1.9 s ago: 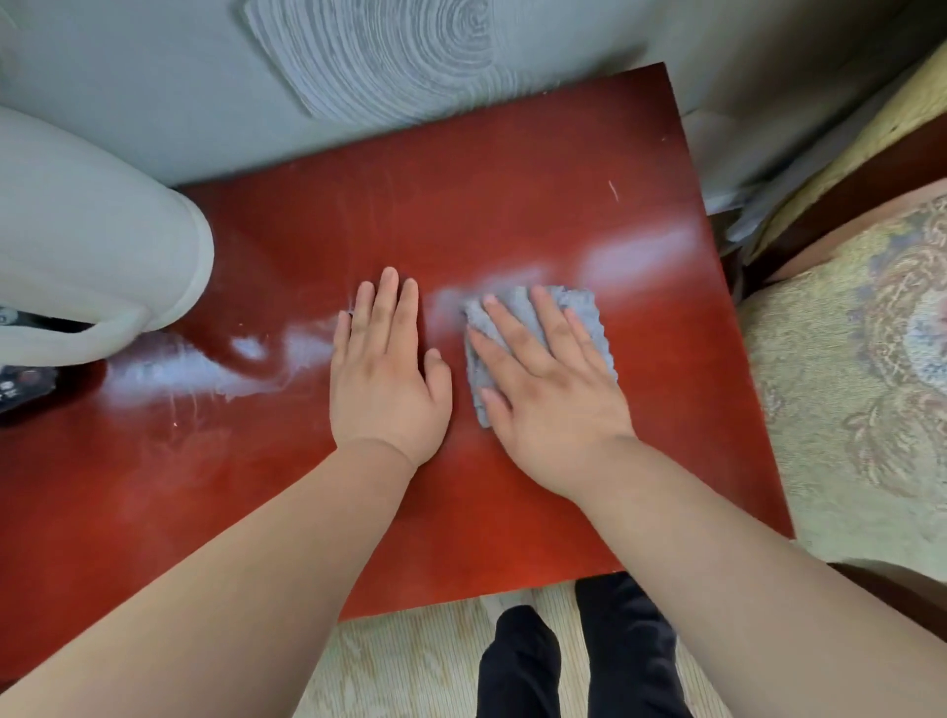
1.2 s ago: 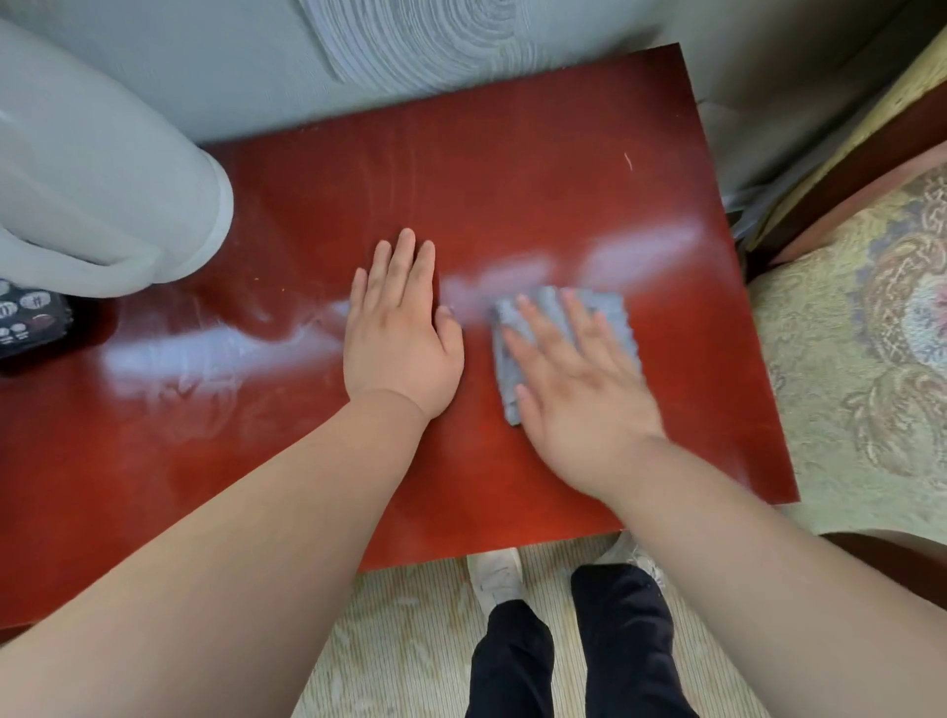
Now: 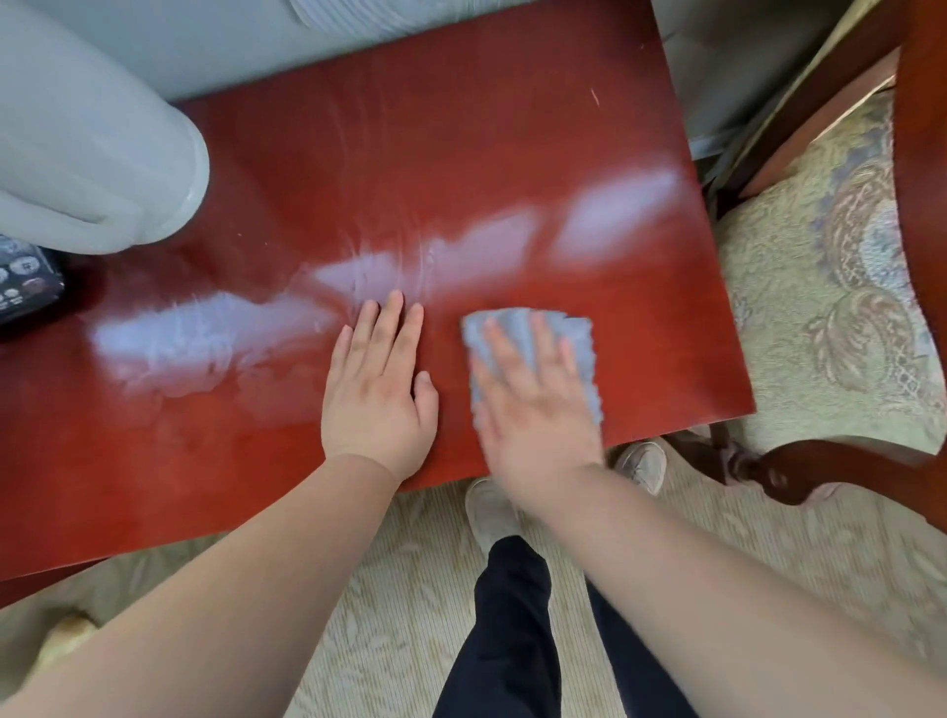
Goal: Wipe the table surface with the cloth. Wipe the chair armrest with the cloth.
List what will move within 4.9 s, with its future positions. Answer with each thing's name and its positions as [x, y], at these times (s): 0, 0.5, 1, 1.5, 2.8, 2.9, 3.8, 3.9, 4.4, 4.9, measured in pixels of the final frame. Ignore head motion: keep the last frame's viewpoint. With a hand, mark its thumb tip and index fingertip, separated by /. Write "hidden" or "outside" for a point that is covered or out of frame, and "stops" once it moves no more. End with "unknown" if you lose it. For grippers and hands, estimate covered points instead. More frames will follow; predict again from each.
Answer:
small blue-grey cloth: [530, 360] [692, 346] [657, 370] [600, 318] [788, 433] [882, 474] outside outside outside outside
left hand: [415, 370]/[406, 304] [418, 375]/[407, 305] [417, 376]/[407, 306] [435, 376]/[416, 304] [654, 316]/[634, 278] [701, 321]/[691, 278] [832, 350]/outside [837, 357]/outside [819, 325]/outside [855, 227]/[881, 115]
right hand: [490, 402]/[485, 345] [656, 387]/[649, 335] [605, 408]/[617, 353] [552, 360]/[541, 300] [794, 503]/[809, 422] [870, 544]/[904, 460] outside outside outside [935, 301]/outside

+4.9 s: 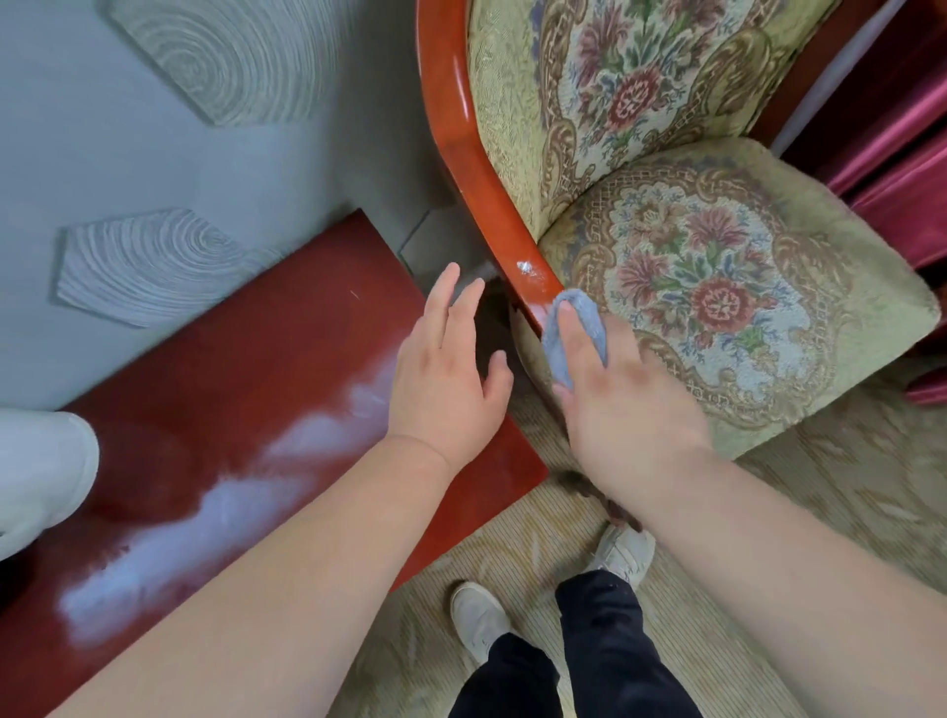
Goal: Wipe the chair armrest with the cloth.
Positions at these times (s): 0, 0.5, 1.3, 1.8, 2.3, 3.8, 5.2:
small blue-grey cloth: [571, 335] [576, 337] [543, 290] [524, 264] [494, 228] outside outside
left hand: [492, 354]/[470, 288] [566, 379]/[527, 307] [572, 322]/[541, 326] [573, 316]/[537, 328] [571, 314]/[537, 328] [489, 148]/[430, 144] [477, 152]/[426, 143]
right hand: [557, 384]/[575, 300] [576, 358]/[573, 283] [590, 309]/[533, 294] [567, 277]/[518, 301] [526, 285]/[489, 274] outside outside

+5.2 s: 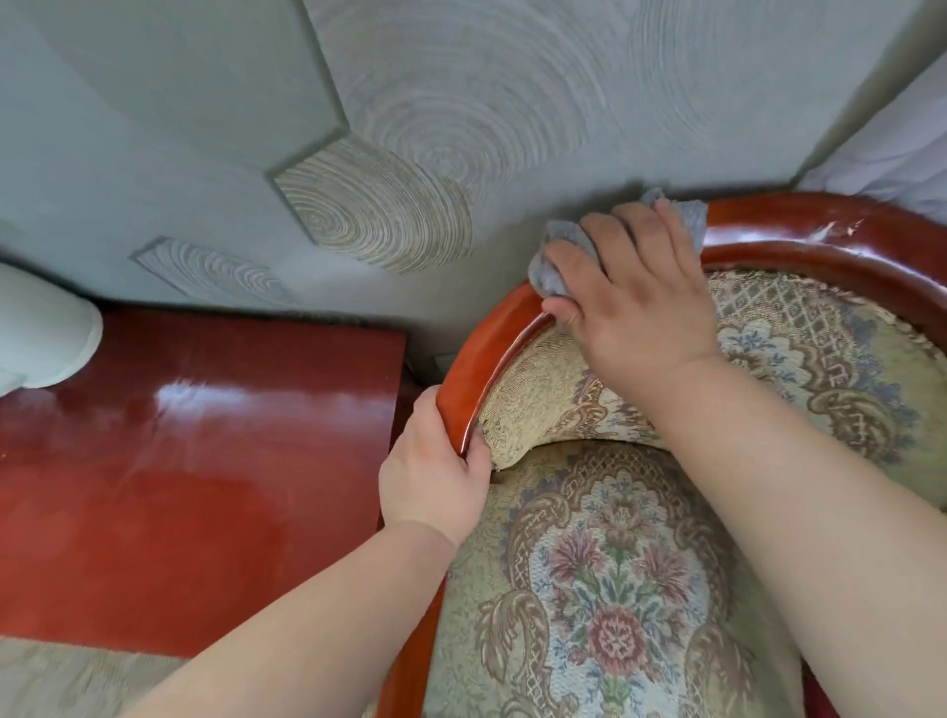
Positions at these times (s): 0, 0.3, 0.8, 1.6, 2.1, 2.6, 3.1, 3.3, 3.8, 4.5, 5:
small blue-grey cloth: [616, 241] [592, 254] [752, 224] [800, 228] outside outside outside outside outside outside outside
left hand: [473, 423]/[442, 387] [474, 427]/[445, 391] [674, 216]/[640, 229] [683, 223]/[633, 234] [690, 216]/[634, 232] [683, 215]/[632, 225] [758, 243]/[763, 186] [936, 290]/outside [932, 330]/[932, 256] [931, 328]/[915, 255] [939, 316]/[939, 241]
right hand: [557, 281]/[577, 238] [543, 310]/[546, 254] [725, 268]/[718, 190] [729, 249]/[779, 177] [856, 265]/[937, 201] [938, 320]/outside [901, 311]/outside outside outside outside outside

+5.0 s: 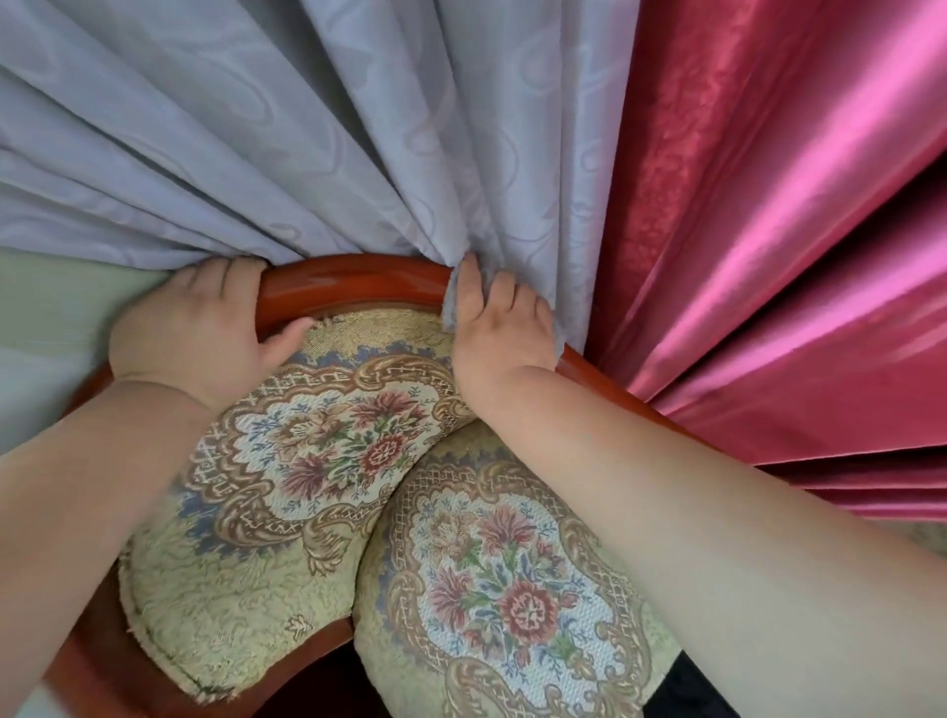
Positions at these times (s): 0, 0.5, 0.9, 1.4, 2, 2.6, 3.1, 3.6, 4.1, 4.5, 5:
small blue-grey cloth: [491, 308] [577, 368] [580, 370] [576, 365] [599, 364] [658, 398] [785, 465] [822, 480] [776, 457] [830, 480] [846, 492]
left hand: [297, 313]/[242, 275] [314, 314]/[298, 236] [501, 348]/[482, 304] [513, 337]/[487, 294] [508, 344]/[476, 289] [511, 334]/[480, 284] [545, 345]/[516, 288] [541, 349]/[508, 290] [544, 366]/[509, 310] [760, 498]/[712, 425] [749, 487]/[693, 406]
right hand: [473, 325]/[478, 259] [555, 387]/[560, 318] [553, 398]/[559, 327] [564, 384]/[566, 333] [569, 381]/[574, 314] [616, 399]/[627, 343] [735, 475]/[751, 408] [796, 523]/[801, 449] [750, 484]/[740, 405] [767, 492]/[806, 438] [788, 490]/[827, 451]

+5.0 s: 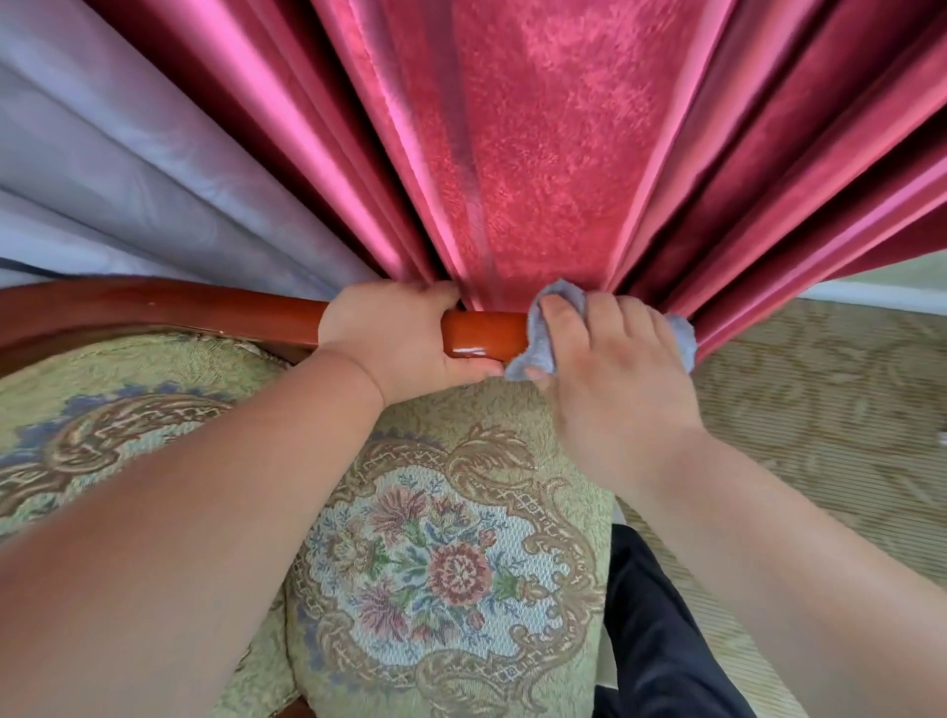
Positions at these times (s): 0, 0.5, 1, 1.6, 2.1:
small blue-grey cloth: [595, 333] [604, 333] [636, 456] outside outside
left hand: [508, 373]/[451, 313] [501, 366]/[446, 310] [441, 473]/[404, 381] outside outside
right hand: [540, 359]/[569, 299] [580, 367]/[614, 305] [626, 483]/[643, 436] outside outside

